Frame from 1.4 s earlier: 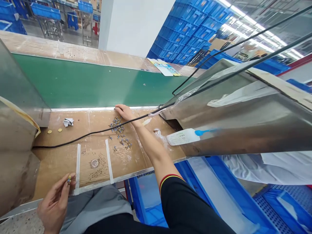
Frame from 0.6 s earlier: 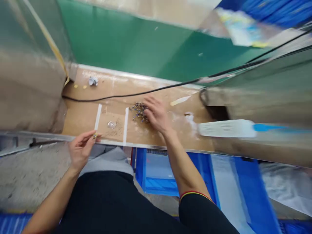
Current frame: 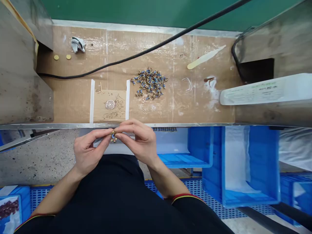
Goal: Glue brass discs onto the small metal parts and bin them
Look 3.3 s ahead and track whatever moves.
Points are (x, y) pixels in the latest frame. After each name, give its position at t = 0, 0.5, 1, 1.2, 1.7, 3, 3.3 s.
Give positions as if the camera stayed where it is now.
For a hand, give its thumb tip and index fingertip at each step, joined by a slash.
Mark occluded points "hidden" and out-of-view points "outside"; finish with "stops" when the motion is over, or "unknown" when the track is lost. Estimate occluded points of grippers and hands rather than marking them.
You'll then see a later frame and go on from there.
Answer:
left hand: (111, 135)/(112, 131) (112, 134)/(116, 133) (134, 142)/(129, 131) (139, 144)/(133, 133) (135, 143)/(128, 133) (79, 139)/(79, 133) outside
right hand: (115, 134)/(114, 132) (116, 133)/(114, 133) (132, 144)/(129, 141) (176, 132)/(174, 128) (184, 123)/(187, 123) (145, 95)/(146, 98) (143, 103)/(143, 106)

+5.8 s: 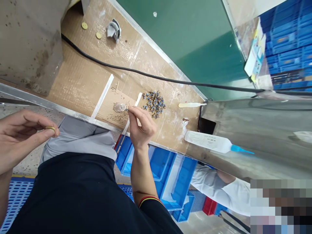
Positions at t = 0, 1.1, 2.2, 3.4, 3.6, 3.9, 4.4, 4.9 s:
small blue and brass metal part: (128, 109) (131, 109) (136, 127) (111, 134) (110, 134) (109, 134) (108, 138) (116, 142)
brass disc: (51, 129) (80, 128) (101, 131) (106, 132) (106, 132) (107, 134) (107, 135) (114, 138)
left hand: (60, 130)/(51, 127) (84, 129)/(83, 122) (100, 130)/(101, 130) (109, 136)/(115, 126) (108, 136)/(114, 126) (106, 137)/(115, 128) (103, 135)/(112, 128) (110, 138)/(122, 129)
right hand: (131, 112)/(126, 110) (136, 111)/(133, 108) (138, 128)/(139, 125) (115, 135)/(114, 134) (114, 136)/(114, 134) (113, 137)/(113, 137) (112, 140)/(114, 138) (118, 139)/(118, 138)

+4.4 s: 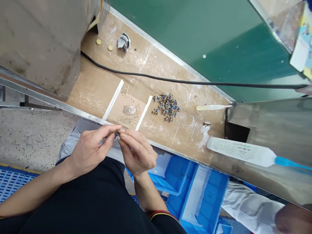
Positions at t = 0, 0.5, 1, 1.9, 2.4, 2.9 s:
small blue and brass metal part: (118, 136) (125, 142) hidden hidden hidden hidden
brass disc: (117, 134) (124, 137) hidden hidden hidden hidden
left hand: (114, 134)/(122, 128) (120, 138)/(131, 129) (145, 146)/(141, 128) (136, 147)/(129, 127) (134, 144)/(127, 125) (130, 143)/(124, 124)
right hand: (121, 140)/(124, 135) (127, 138)/(127, 138) (141, 148)/(138, 144) (171, 149)/(173, 150) (163, 151)/(165, 151) (161, 148)/(162, 149)

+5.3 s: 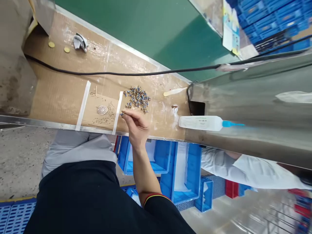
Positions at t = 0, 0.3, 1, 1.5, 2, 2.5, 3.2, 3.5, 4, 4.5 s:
small blue and brass metal part: (122, 114) (107, 109) (106, 111) (106, 111) (108, 110) (105, 127) (93, 133) (91, 134) (90, 138) (92, 142)
brass disc: hidden (57, 142) (65, 140) (64, 139) (72, 140) (87, 132) (90, 133) (90, 134) (88, 138) (90, 138)
right hand: (124, 115)/(123, 112) (112, 112)/(107, 112) (111, 114)/(105, 113) (111, 113)/(106, 113) (112, 113)/(107, 111) (109, 128)/(106, 127) (98, 134)/(94, 132) (97, 135)/(92, 133) (99, 140)/(89, 141) (97, 143)/(93, 139)

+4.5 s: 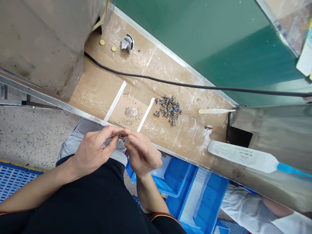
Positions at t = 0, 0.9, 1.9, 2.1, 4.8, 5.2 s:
small blue and brass metal part: (122, 139) (133, 141) hidden hidden hidden hidden
brass disc: (121, 135) (133, 138) hidden hidden hidden hidden
small blue and brass metal part: hidden hidden hidden hidden (164, 121) (141, 111)
left hand: (116, 137)/(125, 132) (132, 142)/(132, 120) (139, 150)/(134, 132) (138, 150)/(134, 132) unknown
right hand: (126, 142)/(129, 137) (138, 140)/(137, 139) (174, 152)/(175, 153) (175, 151)/(177, 153) (166, 123)/(164, 121) (147, 114)/(140, 113)

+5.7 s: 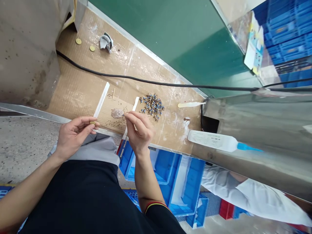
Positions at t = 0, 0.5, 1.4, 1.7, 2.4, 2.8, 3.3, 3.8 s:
small blue and brass metal part: (123, 115) (123, 116) (125, 115) (128, 116) (109, 135) (108, 135) (106, 138) (105, 141)
brass disc: (93, 122) (93, 123) (93, 122) (95, 123) (105, 135) (105, 135) (104, 137) (104, 139)
left hand: (97, 124)/(96, 120) (96, 124)/(97, 120) (97, 125)/(97, 119) (99, 126)/(99, 120) (108, 137)/(113, 129) (107, 138)/(113, 129) (105, 139)/(112, 129) (103, 141)/(114, 133)
right hand: (128, 118)/(122, 116) (128, 120)/(120, 117) (129, 117)/(124, 115) (133, 118)/(128, 116) (115, 136)/(110, 135) (114, 137)/(110, 136) (114, 142)/(105, 140) (112, 145)/(105, 143)

